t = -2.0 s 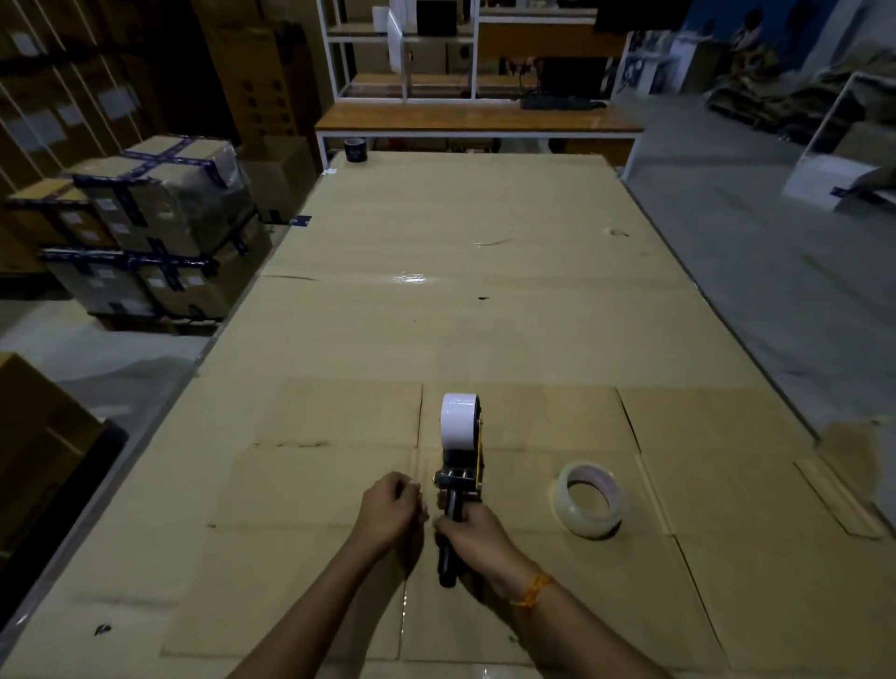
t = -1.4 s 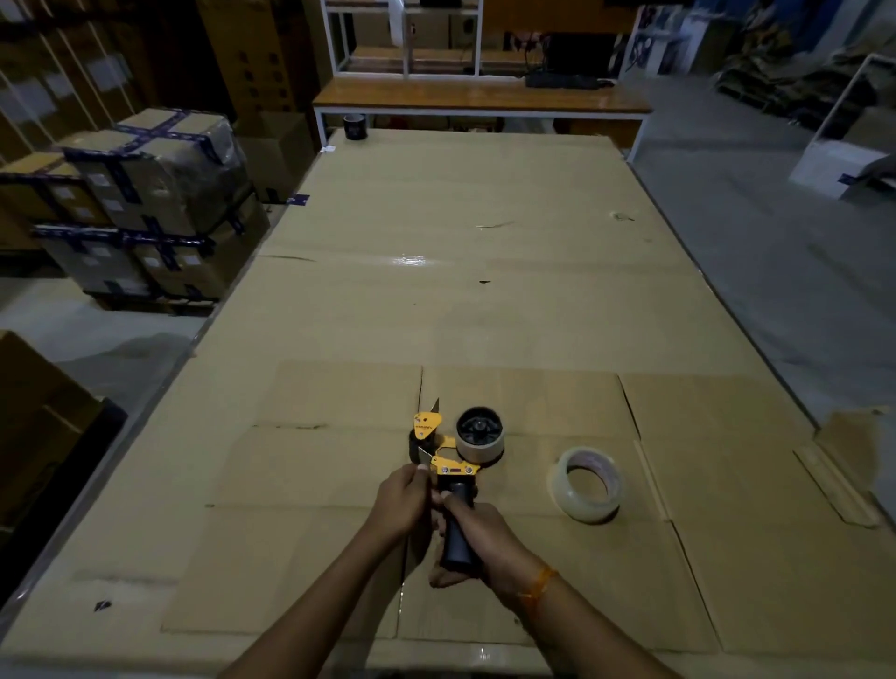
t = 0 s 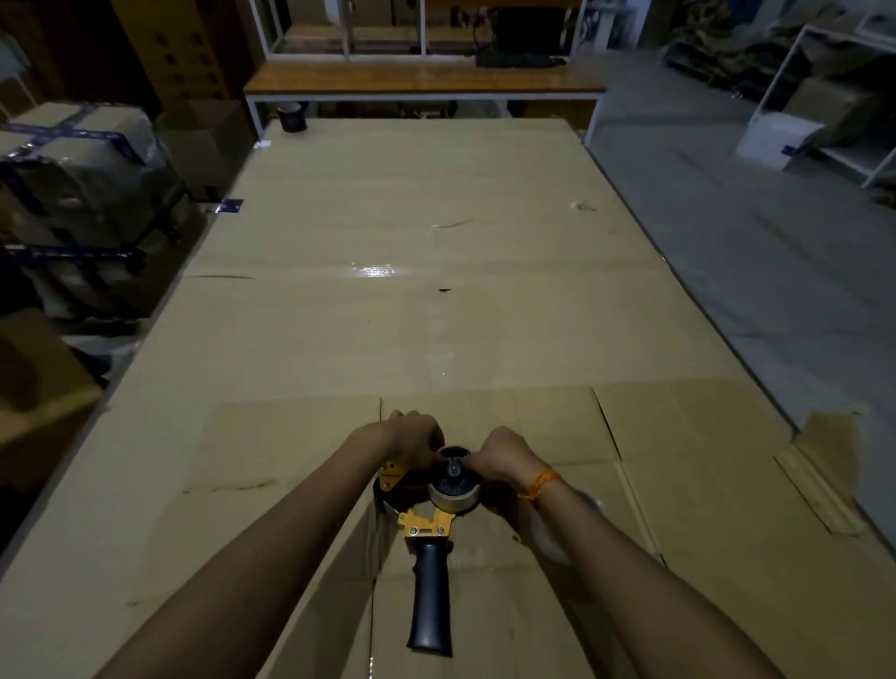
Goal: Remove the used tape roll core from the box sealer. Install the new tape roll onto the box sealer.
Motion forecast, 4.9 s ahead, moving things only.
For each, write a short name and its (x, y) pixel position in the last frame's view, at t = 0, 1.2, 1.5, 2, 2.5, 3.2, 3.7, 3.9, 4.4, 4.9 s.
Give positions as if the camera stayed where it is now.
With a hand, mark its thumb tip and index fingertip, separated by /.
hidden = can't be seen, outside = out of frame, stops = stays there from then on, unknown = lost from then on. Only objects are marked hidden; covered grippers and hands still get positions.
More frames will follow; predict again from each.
yellow and black tape dispenser: (427, 526) (412, 542) (395, 556) (409, 557) (413, 558) (469, 521) (437, 541) (441, 542) (450, 549) (433, 540)
empty white tape core: (454, 480) (436, 475) (428, 488) (420, 471) (421, 472) (451, 445) (445, 434) (436, 439) (500, 444) (548, 445)
left hand: (442, 457)/(434, 450) (414, 461)/(423, 448) (407, 471)/(428, 462) (447, 516)/(430, 458) (439, 516)/(427, 451) (483, 485)/(439, 431) (476, 467)/(424, 415) (467, 474)/(418, 424) (540, 480)/(482, 396) (520, 580)/(498, 578)
right hand: (461, 464)/(481, 466) (455, 493)/(459, 444) (435, 535)/(433, 486) (438, 517)/(440, 480) (441, 513)/(426, 455) (515, 510)/(491, 464) (460, 496)/(456, 442) (454, 513)/(454, 461) (504, 481)/(509, 419) (552, 480)/(584, 427)

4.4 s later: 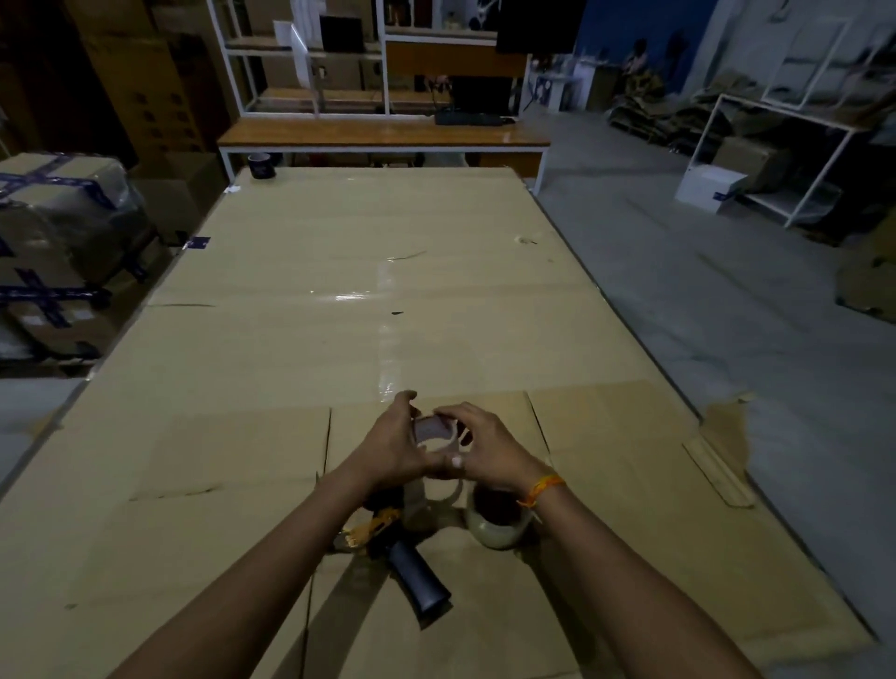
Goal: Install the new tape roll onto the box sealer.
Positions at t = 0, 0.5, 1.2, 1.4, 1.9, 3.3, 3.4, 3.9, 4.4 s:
yellow and black tape dispenser: (384, 532) (368, 524) (376, 526) (367, 532) (360, 532) (353, 534) (349, 537) (347, 536) (358, 535)
empty white tape core: (435, 440) (481, 441) stops
clear tape roll: (498, 514) (498, 514) (445, 461) (393, 456) (361, 469) (362, 470) (362, 470) (362, 470) (366, 479)
left hand: (460, 459)/(415, 393) (448, 557)/(429, 558) (414, 551)/(354, 496) (393, 556)/(291, 541) (387, 556)/(313, 502) (346, 568)/(302, 525) (331, 564)/(305, 525) (288, 555)/(298, 527) (327, 522)/(324, 510)
right hand: (432, 466)/(440, 414) (475, 463)/(509, 420) (428, 500)/(447, 431) (384, 489)/(400, 418) (354, 504)/(368, 431) (330, 554)/(331, 527) (330, 558)/(331, 526) (322, 562)/(324, 525) (377, 505)/(373, 496)

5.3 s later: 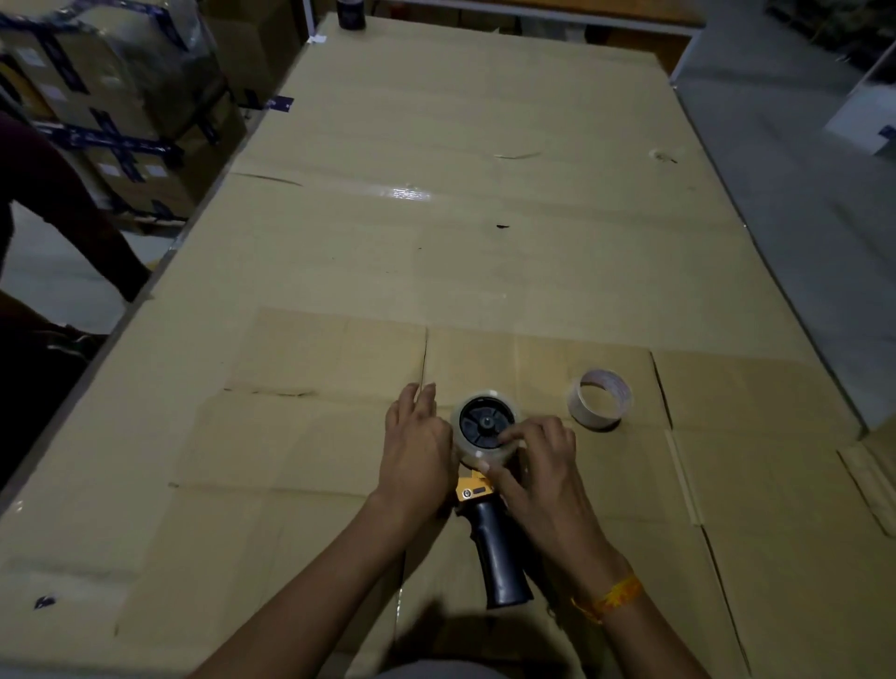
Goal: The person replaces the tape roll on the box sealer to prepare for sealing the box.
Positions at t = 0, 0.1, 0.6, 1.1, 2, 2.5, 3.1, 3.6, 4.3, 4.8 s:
yellow and black tape dispenser: (475, 487) (477, 484) (475, 488) (474, 486) (474, 470) (466, 468) (473, 463) (475, 464) (481, 455) (480, 454)
clear tape roll: (486, 428) (486, 428) (478, 426) (473, 426) (474, 414) (466, 411) (462, 408) stops
left hand: (455, 443)/(444, 436) (455, 442)/(443, 446) (451, 460)/(439, 465) (450, 476)/(441, 475) (411, 489)/(400, 486) (397, 476)/(391, 465) (390, 477)/(384, 470) (386, 472)/(379, 466) (386, 418)/(384, 410) (392, 380)/(371, 378)
right hand: (486, 463)/(501, 443) (470, 493)/(508, 457) (468, 513)/(488, 495) (471, 509)/(490, 484) (484, 494)/(499, 468) (455, 487)/(483, 427) (467, 484)/(497, 461) (458, 490)/(499, 472) (464, 473)/(521, 486) (463, 476)/(523, 485)

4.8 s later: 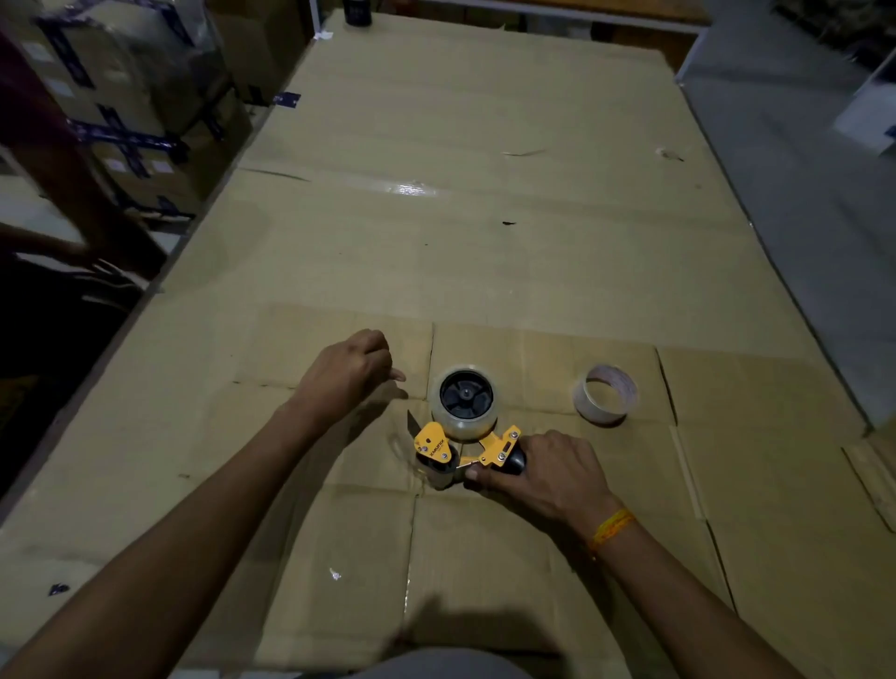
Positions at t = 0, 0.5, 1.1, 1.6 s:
yellow and black tape dispenser: (487, 448) (465, 459) (456, 464) (460, 470)
clear tape roll: (465, 402) (474, 407) (478, 415) (489, 417)
left hand: (399, 374)/(378, 372) (351, 383)/(344, 413) (378, 430)/(376, 465) (400, 492)/(398, 520)
right hand: (470, 468)/(529, 478) (446, 477)/(477, 493) (475, 506)/(502, 536) (529, 512)/(535, 528)

